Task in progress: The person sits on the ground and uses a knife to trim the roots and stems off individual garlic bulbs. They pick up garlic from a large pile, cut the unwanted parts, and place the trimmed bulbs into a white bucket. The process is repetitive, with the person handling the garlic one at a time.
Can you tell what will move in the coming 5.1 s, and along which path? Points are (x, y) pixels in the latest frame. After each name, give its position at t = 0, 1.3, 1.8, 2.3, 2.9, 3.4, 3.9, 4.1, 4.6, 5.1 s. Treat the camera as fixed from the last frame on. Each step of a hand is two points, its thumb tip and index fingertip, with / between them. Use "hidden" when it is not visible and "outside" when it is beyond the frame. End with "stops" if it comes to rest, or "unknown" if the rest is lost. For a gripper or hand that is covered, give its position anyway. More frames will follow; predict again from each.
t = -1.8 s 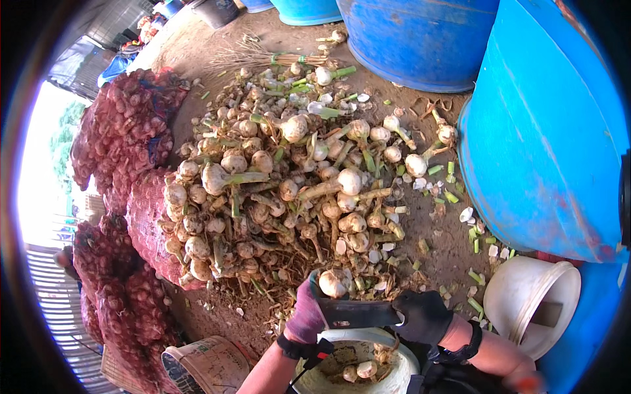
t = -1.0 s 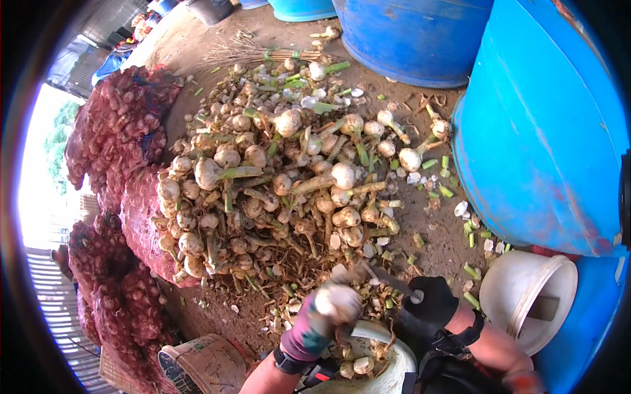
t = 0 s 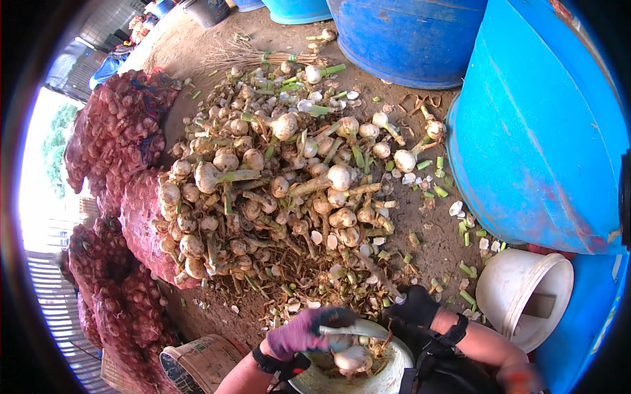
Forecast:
cleaver knife: (377, 273) (371, 254) (354, 312) (350, 328) (390, 265) (396, 259) (387, 288) (384, 297) (407, 249) (357, 300)
garlic bulb: hidden (358, 307) (353, 294) (353, 307) (348, 297) (347, 334) (346, 363) (345, 372) hidden hidden
garlic bulb: hidden hidden (360, 235) (360, 235) (360, 235) (360, 235) (360, 235) (360, 235) (361, 252) (362, 273)
left hand: (335, 342)/(351, 310) (367, 326)/(362, 291) (359, 324)/(353, 287) (358, 337)/(349, 302) (324, 305)/(361, 279) (378, 321)/(375, 311) (377, 313)/(377, 299) (358, 365)/(371, 339) (374, 251)/(352, 228) (369, 300)/(365, 259)
right hand: (392, 309)/(394, 301) (368, 307)/(375, 300) (379, 328)/(385, 314) (387, 323)/(391, 314) (387, 319)/(386, 308) (401, 303)/(400, 278) (405, 319)/(405, 306) (399, 318)/(403, 307) (411, 289)/(413, 280) (395, 302)/(397, 295)

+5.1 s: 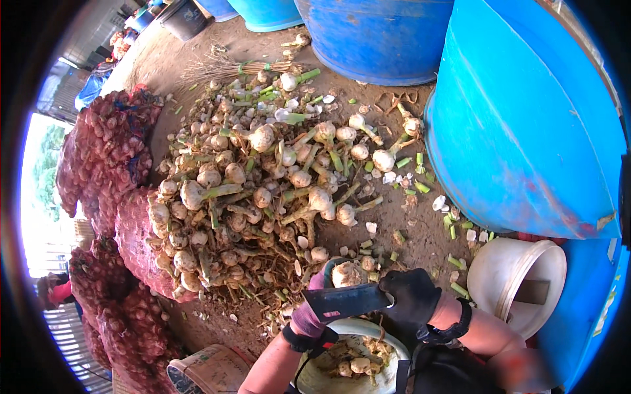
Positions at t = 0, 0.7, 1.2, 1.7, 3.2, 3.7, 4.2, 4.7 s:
cleaver knife: (345, 301) (377, 288) (361, 313) (348, 314) (367, 275) (344, 308) (348, 314) (353, 339)
garlic bulb: (346, 276) (351, 305) (355, 306) (306, 283) hidden hidden hidden hidden
garlic bulb: (333, 266) (333, 266) (333, 266) hidden (353, 261) (348, 284) (354, 295) (359, 308)
left hand: (354, 302)/(349, 262) (360, 338)/(359, 290) (360, 337)/(368, 315) (276, 285)/(310, 264) (359, 287)/(356, 258) (360, 303)/(354, 273) (359, 328)/(359, 304) (370, 322)/(370, 309)
right hand: (382, 301)/(383, 294) (397, 305)/(400, 296) (392, 307)/(395, 297) (377, 329)/(383, 323) (396, 292)/(397, 286) (382, 307)/(385, 300) (384, 307)/(383, 299) (388, 326)/(388, 315)

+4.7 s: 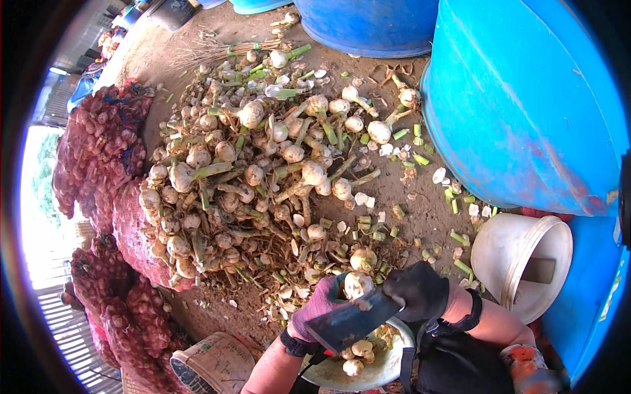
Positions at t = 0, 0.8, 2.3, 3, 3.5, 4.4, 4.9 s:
cleaver knife: (353, 320) (394, 215) hidden (329, 316) (338, 306) (379, 226) (383, 242)
garlic bulb: (358, 286) (343, 293) hidden hidden hidden hidden hidden
garlic bulb: (315, 232) (315, 232) (314, 233) (327, 264) (345, 281) (331, 283) (349, 341)
left hand: (370, 302)/(370, 287) (365, 310)/(362, 255) (323, 242)/(316, 223) (335, 267)/(333, 248) (323, 272)/(343, 265) (336, 278)/(339, 266) (348, 321)/(357, 299)
right hand: (389, 306)/(389, 294) (388, 274)/(392, 268) (368, 353)/(364, 339) (385, 306)/(380, 293) (382, 298)/(380, 286) (382, 277)/(384, 261) (396, 279)/(399, 273)

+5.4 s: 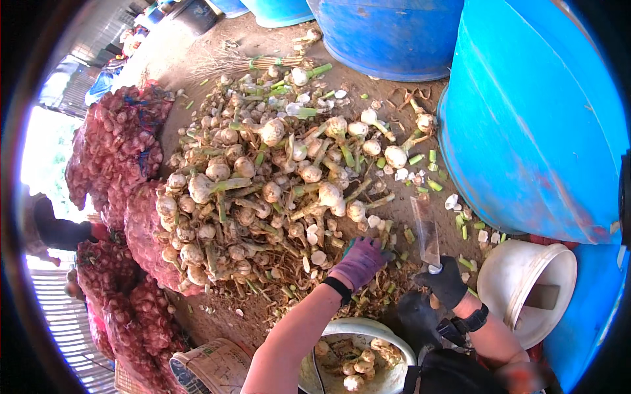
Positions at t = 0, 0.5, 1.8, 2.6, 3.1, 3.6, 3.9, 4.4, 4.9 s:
cleaver knife: (426, 231) (365, 301) (359, 335) (379, 275) (382, 266) (374, 266) (358, 260) (374, 255) (338, 339)
garlic bulb: (373, 248) (349, 280) (314, 269) (357, 348) hidden hidden hidden hidden hidden
garlic bulb: hidden hidden hidden hidden (204, 246) (286, 283) (345, 306) stops
left hand: (372, 271)/(386, 254) (358, 307)/(356, 265) (285, 269)/(322, 254) (350, 373)/(368, 329) (223, 251)/(201, 237) (301, 296)/(271, 270) (356, 327)/(343, 287) (350, 335)/(345, 285) (352, 315)/(345, 288)
right hand: (416, 278)/(425, 275) (396, 307)/(401, 300) (382, 340)/(385, 331) (396, 305)/(402, 300) (397, 301)/(404, 296) (389, 301)/(395, 296) (361, 310)/(370, 300) (370, 307)/(376, 301) (380, 333)/(379, 323)

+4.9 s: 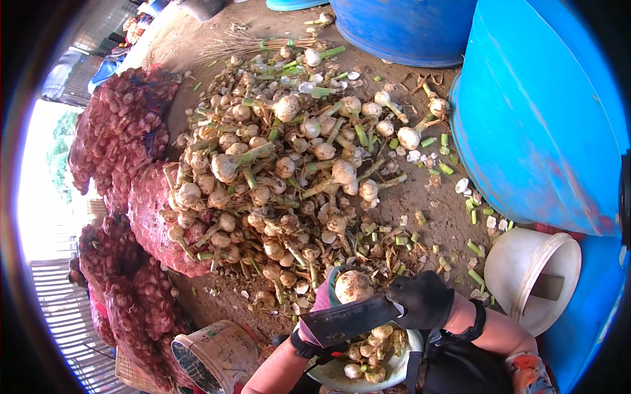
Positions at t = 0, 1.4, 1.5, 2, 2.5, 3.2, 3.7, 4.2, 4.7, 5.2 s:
cleaver knife: (350, 319) (400, 236) (402, 260) (398, 278) (384, 259) (334, 326) (347, 325) (394, 263) (397, 234) (359, 282)
garlic bulb: (354, 288) (363, 329) (373, 331) (370, 340) hidden hidden hidden hidden hidden hidden
garlic bulb: (264, 299) (264, 299) (264, 299) (264, 299) (266, 303) (330, 293) (349, 300) (355, 316) (385, 296) (342, 310)
left hand: (365, 295)/(357, 267) (361, 321)/(380, 298) (376, 333)/(390, 314) (372, 352)/(382, 315) (271, 313)/(258, 303) (341, 308)/(335, 279) (338, 297)/(366, 297) (360, 350)/(368, 304) (377, 311)/(365, 275) (364, 312)/(362, 299)
right hand: (393, 314)/(392, 303) (404, 293)/(403, 275) (405, 281)/(406, 268) (405, 295)/(414, 288) (403, 288)/(407, 279) (378, 317)/(375, 307) (389, 316)/(384, 303) (392, 294)/(400, 282) (392, 291)/(390, 286) (393, 295)/(395, 287)

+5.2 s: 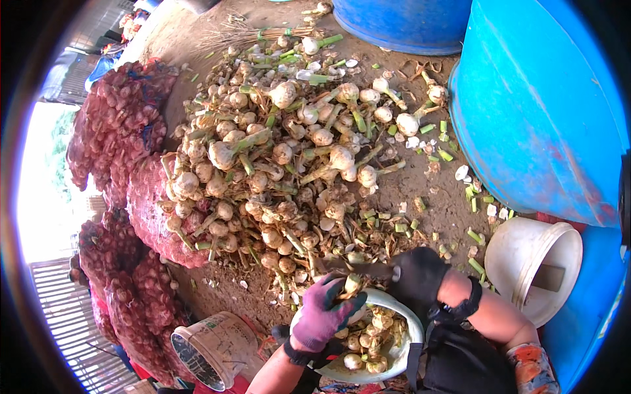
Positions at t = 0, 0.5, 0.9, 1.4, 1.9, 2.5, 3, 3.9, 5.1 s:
cleaver knife: (357, 270) (382, 259) (363, 262) (338, 292) (343, 311) (373, 238) (381, 245) (381, 268) (372, 245)
garlic bulb: (270, 259) (269, 259) (276, 260) (304, 268) (350, 287) (332, 265) (350, 297) hidden hidden
garlic bulb: (287, 264) (287, 264) (287, 264) (287, 264) (287, 264) (287, 264) (287, 264) (293, 265) (330, 273)
left hand: (363, 300)/(360, 287) (277, 269)/(265, 261) (284, 270)/(278, 262) (305, 269)/(308, 256) (344, 289)/(357, 275) (315, 270)/(339, 246) (348, 285)/(349, 284) (302, 276)/(289, 256) (307, 279)/(349, 253)
right hand: (392, 283)/(394, 275) (402, 276)/(410, 271) (389, 283)/(398, 276) (376, 298)/(380, 285) (385, 300)/(384, 290) (378, 299)/(382, 283) (392, 288)/(398, 278) (392, 285)/(393, 276) (377, 299)/(386, 292)

